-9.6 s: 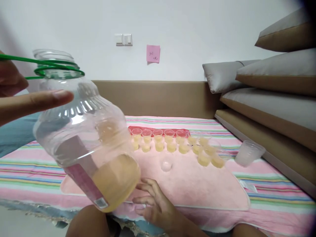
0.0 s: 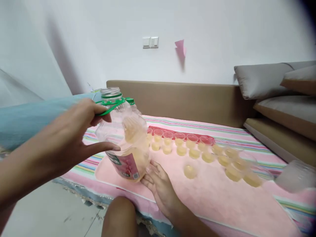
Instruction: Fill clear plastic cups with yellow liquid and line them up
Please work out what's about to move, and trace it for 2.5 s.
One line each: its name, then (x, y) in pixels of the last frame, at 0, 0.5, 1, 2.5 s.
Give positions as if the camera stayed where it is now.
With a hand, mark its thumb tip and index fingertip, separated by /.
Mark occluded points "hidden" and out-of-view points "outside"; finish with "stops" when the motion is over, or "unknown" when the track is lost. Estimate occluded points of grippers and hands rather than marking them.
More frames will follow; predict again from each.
large open plastic bottle with pink label: (123, 138) (116, 141) stops
right hand: (147, 167)/(147, 161) (126, 166)/(124, 156) (161, 166)/(157, 164) (192, 167)/(199, 160)

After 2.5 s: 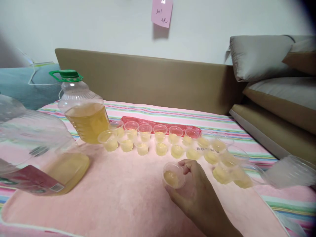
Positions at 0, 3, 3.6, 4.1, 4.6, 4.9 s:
clear plastic cup: (173, 176) (206, 172) stops
stack of clear plastic cups: (289, 172) hidden outside (254, 180) (174, 194) (172, 193)

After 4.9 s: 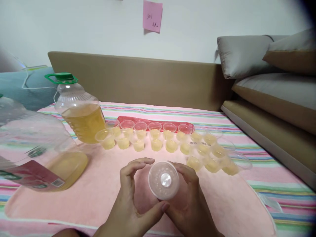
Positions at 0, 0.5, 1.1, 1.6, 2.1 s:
stack of clear plastic cups: (164, 180) (163, 180) (164, 181) (237, 164) (295, 151)
clear plastic cup: hidden hidden (132, 168) (142, 169) (160, 172)
left hand: (162, 199)/(145, 167) (160, 195)/(145, 168) (132, 178)/(113, 159) (142, 168)/(128, 153) (158, 180)/(148, 160)

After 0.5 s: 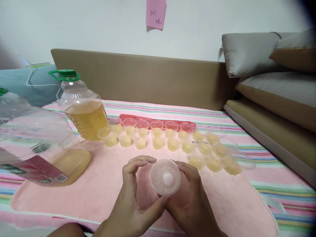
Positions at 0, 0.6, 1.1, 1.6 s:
stack of clear plastic cups: (165, 178) (166, 178) (239, 164) (300, 152)
clear plastic cup: hidden (135, 165) (144, 166) (161, 170)
left hand: (162, 193)/(147, 165) (135, 175)/(116, 156) (144, 166)/(130, 150) (160, 178)/(150, 158)

